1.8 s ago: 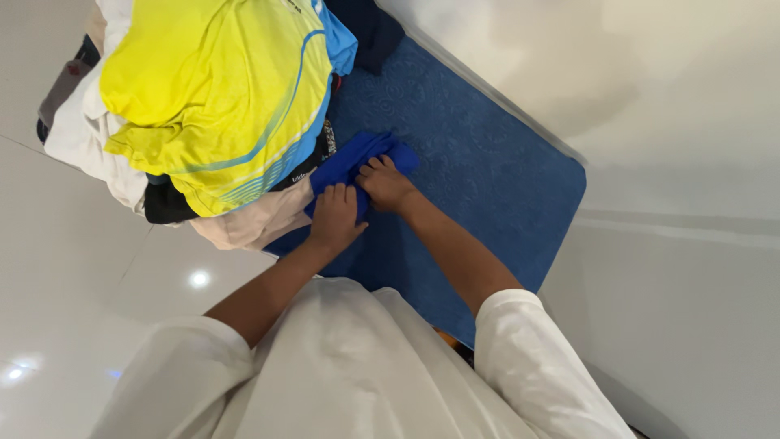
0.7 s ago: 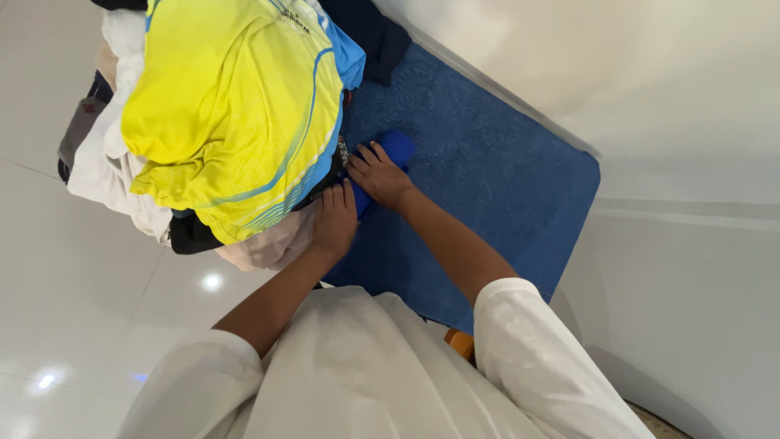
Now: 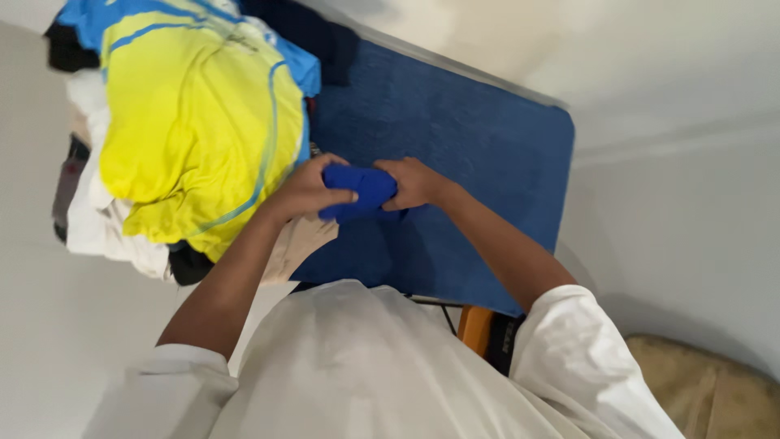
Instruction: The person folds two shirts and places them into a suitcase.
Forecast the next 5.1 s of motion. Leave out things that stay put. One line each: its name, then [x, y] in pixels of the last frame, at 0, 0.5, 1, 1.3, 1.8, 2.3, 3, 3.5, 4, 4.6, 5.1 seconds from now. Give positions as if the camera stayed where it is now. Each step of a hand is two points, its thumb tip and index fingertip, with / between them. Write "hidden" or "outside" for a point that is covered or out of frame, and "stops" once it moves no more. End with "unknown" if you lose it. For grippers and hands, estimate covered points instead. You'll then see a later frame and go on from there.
royal blue shirt: [357, 191] [395, 260] [418, 307] [442, 337] outside [506, 391] [489, 403] [487, 400] [484, 411] [487, 418] [483, 427]
left hand: [353, 198]/[347, 170] [396, 267]/[394, 265] [465, 345]/[463, 343] [497, 373]/[493, 367] [435, 342]/[424, 343] [436, 344]/[427, 347] [431, 343]/[422, 347] [432, 342]/[424, 346] [433, 341]/[426, 344] [431, 341]/[424, 344] [446, 351]/[439, 345]
right hand: [386, 208]/[374, 180] [416, 293]/[413, 271] [468, 394]/[459, 352] [509, 420]/[492, 392] outside [569, 430]/[558, 432] [553, 428]/outside [547, 429]/[567, 436] [535, 436]/outside [542, 432]/outside [537, 437]/outside

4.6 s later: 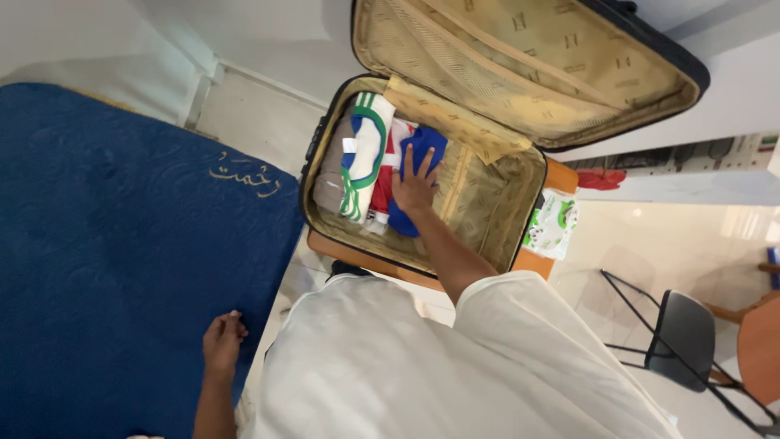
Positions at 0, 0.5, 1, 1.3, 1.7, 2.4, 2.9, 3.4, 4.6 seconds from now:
royal blue shirt: [417, 178] [425, 184] [410, 166] [403, 152] [406, 148] [412, 182] stops
left hand: [236, 312]/[243, 316] [239, 310]/[236, 310] [352, 226]/[353, 203] [357, 201]/[366, 170] [351, 193]/[366, 168] [288, 249]/[274, 220] [171, 386]/[128, 378] [169, 410]/[135, 408] outside
right hand: [393, 172]/[410, 146] [400, 177]/[420, 154] [395, 188]/[417, 159] [396, 205]/[415, 167] [392, 203]/[407, 162] [344, 186]/[351, 162] [215, 249]/[200, 218] [175, 328]/[136, 312] outside

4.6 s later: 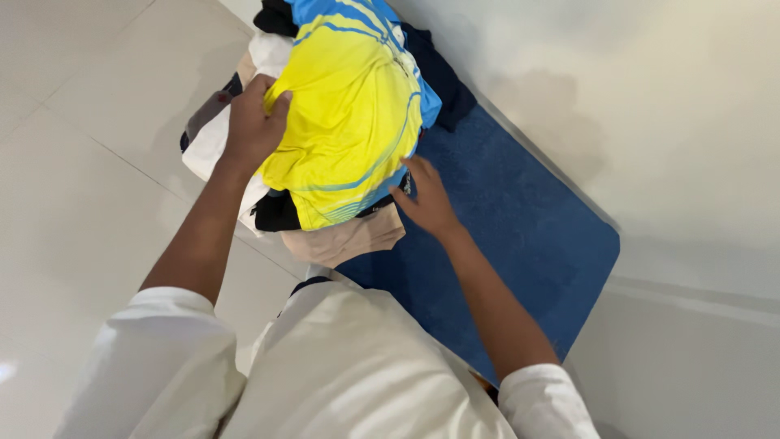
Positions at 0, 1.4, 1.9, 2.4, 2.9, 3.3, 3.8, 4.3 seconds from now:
yellow and light blue jersey: [350, 110] [560, 253] [602, 263] [548, 169] [482, 248] [405, 298] [480, 218] [477, 213]
left hand: [286, 95]/[276, 91] [634, 299]/[640, 281] unknown
right hand: [394, 191]/[402, 159] outside outside outside outside outside [530, 330]/[562, 330] [513, 343]/[520, 353]

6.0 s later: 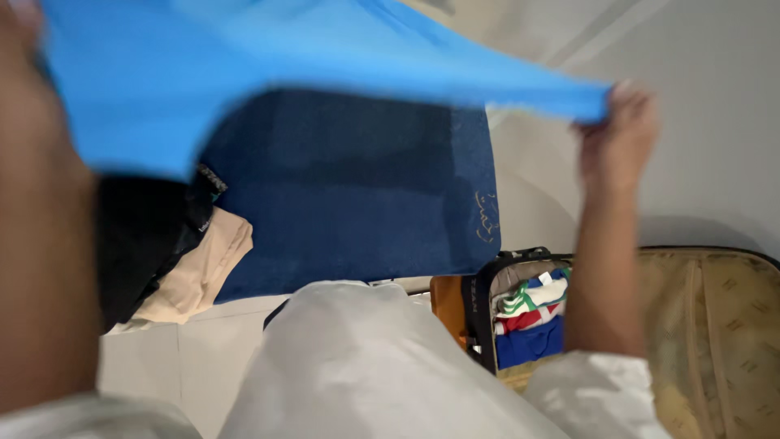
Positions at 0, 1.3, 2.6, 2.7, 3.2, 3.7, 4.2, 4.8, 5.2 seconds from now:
yellow and light blue jersey: [292, 43] [353, 193] [346, 167] [348, 169] [341, 169] [338, 166] [340, 161] [339, 150] [338, 160]
left hand: [71, 43]/[64, 40] [232, 289]/[223, 289] [273, 92]/[258, 81] [278, 86]/[257, 72] [234, 75]/[231, 75] [214, 78]/[213, 79] [269, 94]/[265, 90] [301, 121]/[297, 102] [303, 177]/[289, 147]
right hand: [619, 88]/[618, 99] [452, 268]/[459, 268] [453, 122]/[459, 123] [451, 120]/[459, 121] [455, 117]/[458, 116] [457, 103]/[458, 99] [441, 111]/[449, 99] [419, 112]/[427, 102] [379, 184]/[394, 160]

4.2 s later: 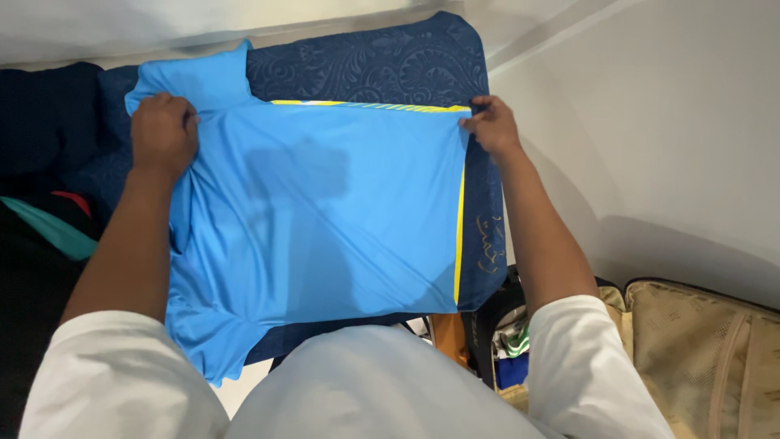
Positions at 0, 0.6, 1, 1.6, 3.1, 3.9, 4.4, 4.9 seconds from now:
yellow and light blue jersey: [314, 210] [309, 202] [311, 209] [319, 247] [324, 255] [322, 280] [326, 250] [318, 245]
left hand: [197, 119]/[189, 114] [249, 162]/[239, 136] [263, 239]/[237, 200] [274, 340]/[250, 301] [184, 393]/[187, 389] [156, 386]/[124, 369] [138, 299]/[118, 282] [143, 287]/[128, 268]
right hand: [459, 122]/[472, 100] [426, 133]/[438, 116] [371, 235]/[390, 201] [379, 310]/[398, 278] [459, 341]/[465, 343] [480, 316]/[479, 314] [477, 264]/[475, 261] [466, 261]/[461, 257]

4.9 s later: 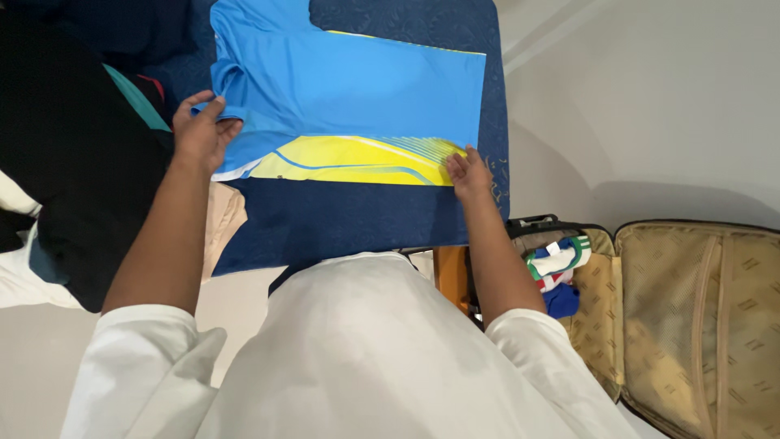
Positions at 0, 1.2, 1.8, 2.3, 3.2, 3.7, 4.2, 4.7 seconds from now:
yellow and light blue jersey: [347, 107] [341, 101] [336, 98] [340, 104] [346, 111] [360, 115] [353, 111] [369, 113]
left hand: [222, 102]/[209, 94] [244, 163]/[244, 165] [225, 146]/[212, 149] [212, 126]/[206, 131] [241, 172]/[246, 166] [246, 182]/[252, 177] [247, 179]/[247, 168] [389, 164]/[390, 137]
right hand: [466, 150]/[461, 151] [286, 147]/[295, 141] [286, 151]/[300, 148] [294, 132]/[302, 137] [449, 186]/[446, 174] [480, 164]/[490, 145] [490, 144]/[494, 143] [484, 151]/[482, 130]

